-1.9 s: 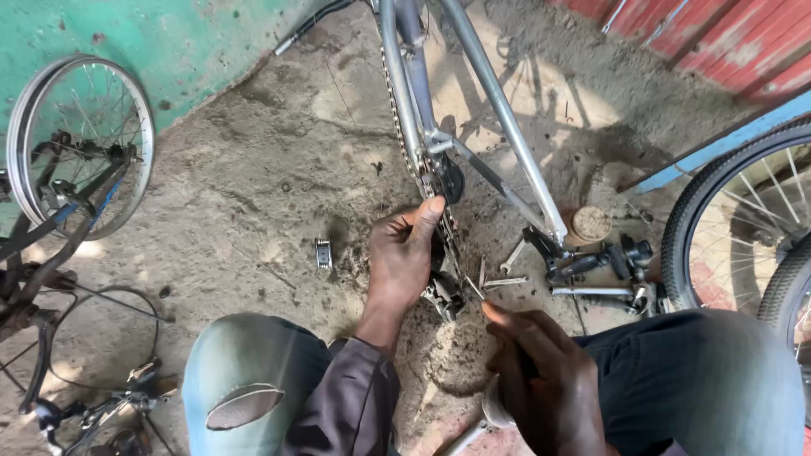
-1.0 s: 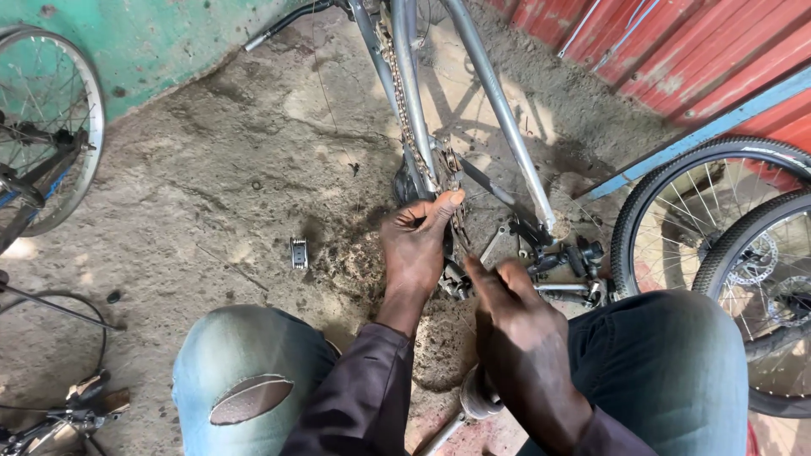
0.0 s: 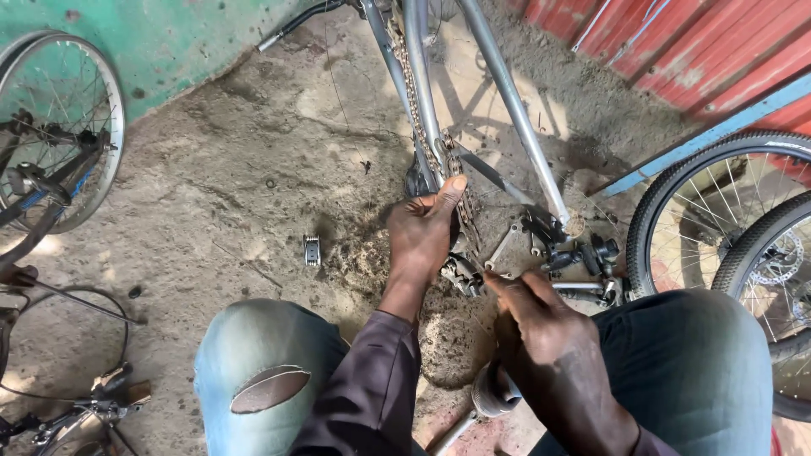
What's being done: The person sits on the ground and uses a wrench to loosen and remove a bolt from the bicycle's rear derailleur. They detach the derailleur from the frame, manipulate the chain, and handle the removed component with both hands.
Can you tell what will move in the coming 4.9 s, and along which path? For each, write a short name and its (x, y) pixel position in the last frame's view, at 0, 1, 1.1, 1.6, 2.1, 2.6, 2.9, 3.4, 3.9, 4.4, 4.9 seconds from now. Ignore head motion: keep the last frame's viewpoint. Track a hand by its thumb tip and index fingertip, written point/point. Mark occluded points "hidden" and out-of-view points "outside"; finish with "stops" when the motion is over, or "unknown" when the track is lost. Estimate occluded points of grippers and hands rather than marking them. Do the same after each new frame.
thin screwdriver: (483, 272) (495, 285) (511, 307) (535, 288) (504, 311) (509, 273) (522, 283) (511, 292) (499, 271) hidden hidden
left hand: (458, 197)/(459, 209) (470, 186)/(465, 220) (468, 187)/(463, 223) (467, 191)/(464, 214) (468, 193)/(462, 217) (466, 182)/(462, 230) (467, 192)/(459, 227) (465, 189)/(462, 220) (469, 188)/(462, 229) (472, 199)/(474, 215) (475, 205)/(468, 228)
right hand: (511, 316)/(493, 274) (499, 315)/(498, 293) (503, 324)/(500, 299) (548, 303)/(546, 292) (509, 326)/(498, 309) (527, 286)/(506, 273) (537, 302)/(531, 288) (525, 304)/(505, 294) (513, 310)/(511, 280) (536, 337)/(534, 310) (528, 302)/(516, 285)

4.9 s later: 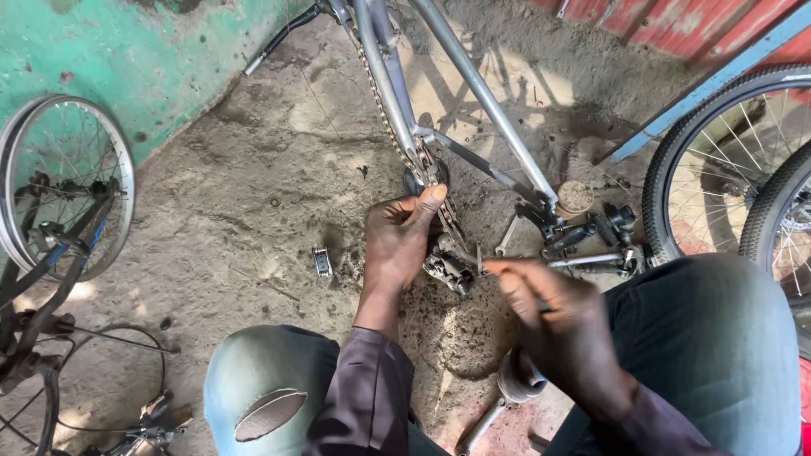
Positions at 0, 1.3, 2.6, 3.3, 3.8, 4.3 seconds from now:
folding hex key multi-tool: hidden hidden hidden hidden (455, 257) (415, 303)
rear derailleur: (449, 269) (440, 266) (459, 292) (459, 292) (468, 285) (478, 277)
bicycle chain: (392, 137) (402, 139) (388, 112) stops
silver bicycle frame: (431, 91) (433, 69) (437, 83) stops
left hand: (441, 194)/(442, 217) (443, 217)/(435, 230) (380, 207)/(390, 201) (358, 187)/(369, 189) (405, 224)/(458, 191) (414, 260)/(422, 267)
right hand: (504, 283)/(491, 267) (490, 288)/(488, 269) (515, 244)/(522, 241) (472, 284)/(475, 295) (466, 327)/(473, 288) (500, 251)/(466, 260)

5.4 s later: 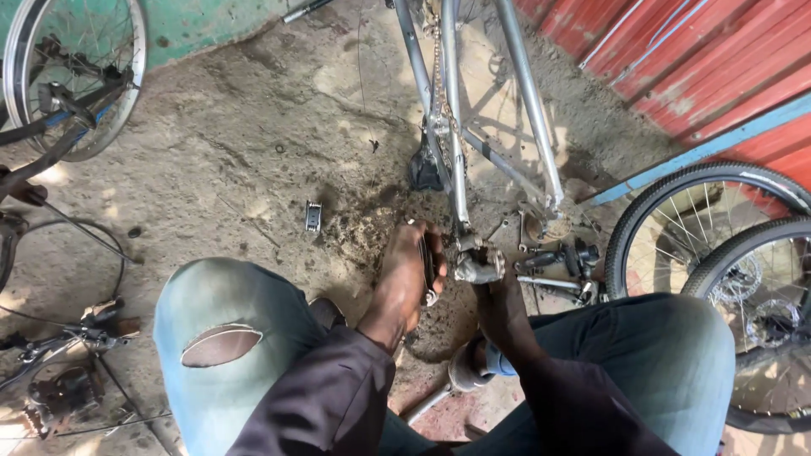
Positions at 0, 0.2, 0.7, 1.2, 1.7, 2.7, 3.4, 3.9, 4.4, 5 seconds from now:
folding hex key multi-tool: (423, 263) (419, 254) (459, 269) (473, 265) (457, 237) (429, 252) (452, 262) (461, 236) (459, 239) (463, 243)
rear derailleur: (478, 262) (479, 252) (506, 244) (492, 244) (478, 239) (470, 233) (493, 223) (513, 232) stops
bicycle chain: (437, 101) (431, 92) (442, 103) (457, 136) (450, 119) (448, 131) (448, 125) (438, 128) stops
left hand: (413, 225)/(434, 232) (402, 219)/(428, 221) (443, 233)/(479, 221) (419, 263)/(458, 196) (458, 230)/(459, 249) (451, 246)/(449, 260) (476, 254)/(484, 256) (497, 246)/(506, 201) (481, 228)/(482, 223) (486, 228)/(487, 225)
right hand: (465, 275)/(479, 253) (495, 294)/(497, 306) (486, 277)/(481, 249) (483, 283)/(477, 259) (456, 283)/(459, 262) (467, 273)/(462, 264) (523, 228)/(519, 208) (503, 280)/(515, 207) (503, 263)/(520, 197) (504, 268)/(518, 208)

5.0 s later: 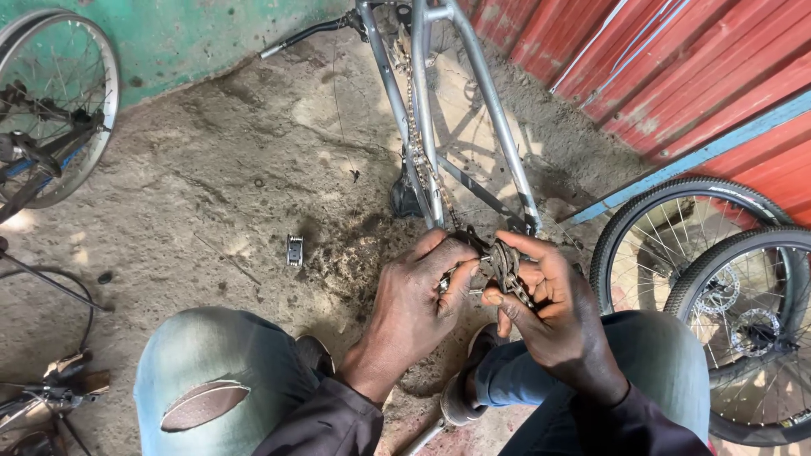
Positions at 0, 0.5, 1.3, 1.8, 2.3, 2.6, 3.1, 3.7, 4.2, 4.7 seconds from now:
folding hex key multi-tool: (446, 285) (449, 297) (455, 316) (452, 317) (444, 320) (434, 320) (420, 326) (425, 309) (434, 309) (426, 289)
rear derailleur: (497, 262) (494, 263) (488, 282) (482, 276) (474, 266) (474, 262) (469, 260) (469, 263) (462, 263) (472, 259)
bicycle chain: (423, 158) (422, 154) (432, 159) (435, 162) (441, 168) (444, 168) (444, 164) (441, 160) (438, 158) (422, 155)
left hand: (470, 268)/(471, 265) (460, 271)/(474, 261) (448, 255)/(458, 256) (461, 280)/(459, 272) (445, 300)/(444, 276) (449, 290)/(459, 267) (431, 303)/(459, 277) (440, 331)/(458, 310) (453, 334)/(458, 324) (444, 297)/(442, 306)
right hand: (493, 306)/(505, 240) (487, 307)/(500, 239) (469, 327)/(474, 293) (474, 321)/(480, 299) (466, 326)/(475, 303) (472, 317)/(474, 306) (481, 304)/(480, 299) (476, 309)/(471, 304) (477, 304)/(475, 301) (496, 301)/(485, 241)

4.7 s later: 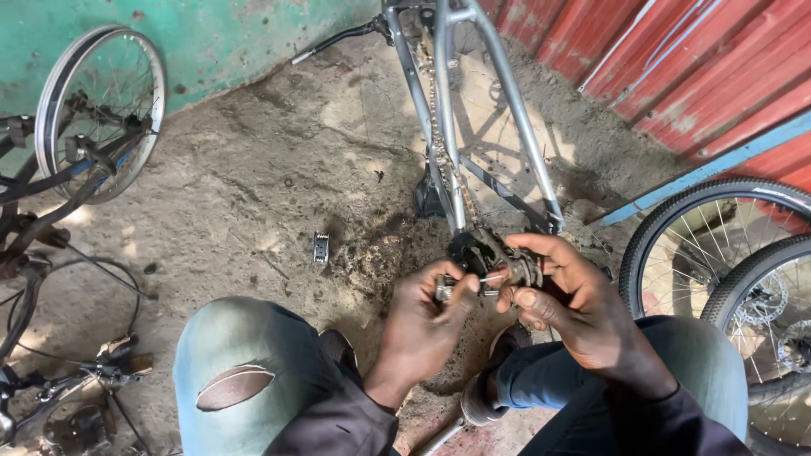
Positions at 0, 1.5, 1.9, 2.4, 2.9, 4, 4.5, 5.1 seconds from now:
folding hex key multi-tool: (449, 289) (461, 281) (467, 287) (466, 298) (469, 358) (438, 309) (466, 342) (460, 312)
bicycle chain: (446, 158) (452, 167) (452, 165) (452, 167) (462, 159) (463, 160) (461, 167) (459, 169)
left hand: (466, 297)/(464, 305) (492, 277)/(488, 293) (501, 286)/(492, 295) (493, 282)/(490, 294) (458, 291)/(477, 302) (424, 266)/(423, 299) (440, 310)/(476, 358) (490, 306)/(491, 290)
right hand: (517, 301)/(507, 242) (516, 298)/(510, 250) (513, 303)/(512, 251) (517, 294)/(502, 255) (516, 314)/(502, 269) (513, 320)/(498, 275) (509, 316)/(497, 269) (509, 315)/(503, 268)

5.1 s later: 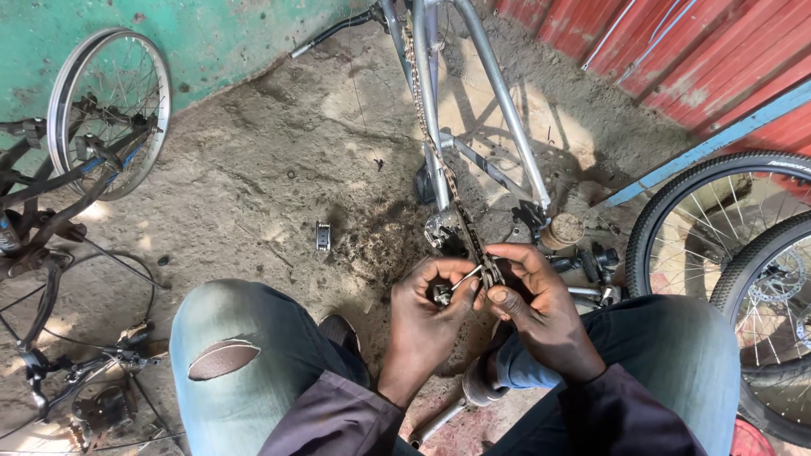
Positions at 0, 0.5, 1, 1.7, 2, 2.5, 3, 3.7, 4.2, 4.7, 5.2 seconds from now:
folding hex key multi-tool: (445, 294) (440, 299) (380, 307) (435, 292) (440, 291) (443, 285) (438, 294) (436, 290) (440, 283) (424, 272) (419, 280)
bicycle chain: (440, 158) (435, 155) (431, 154) (439, 160) (443, 160) (449, 163) (455, 170) (447, 170) stops
left hand: (473, 288)/(473, 272) (467, 290)/(465, 292) (469, 290)/(463, 294) (443, 318)/(435, 250) (450, 302)/(449, 266) (430, 285)/(440, 279) (458, 308)/(434, 293) (426, 304)/(432, 284) (416, 296)/(443, 274) (444, 301)/(436, 288) (448, 270)/(464, 274)
right hand: (491, 295)/(487, 251) (491, 298)/(490, 252) (492, 298)/(489, 253) (493, 299)/(489, 252) (495, 296)/(491, 251) (492, 297)/(491, 253) (495, 302)/(492, 256) (482, 312)/(496, 263) (477, 303)/(494, 266) (477, 305)/(496, 265) (474, 307)/(490, 257)

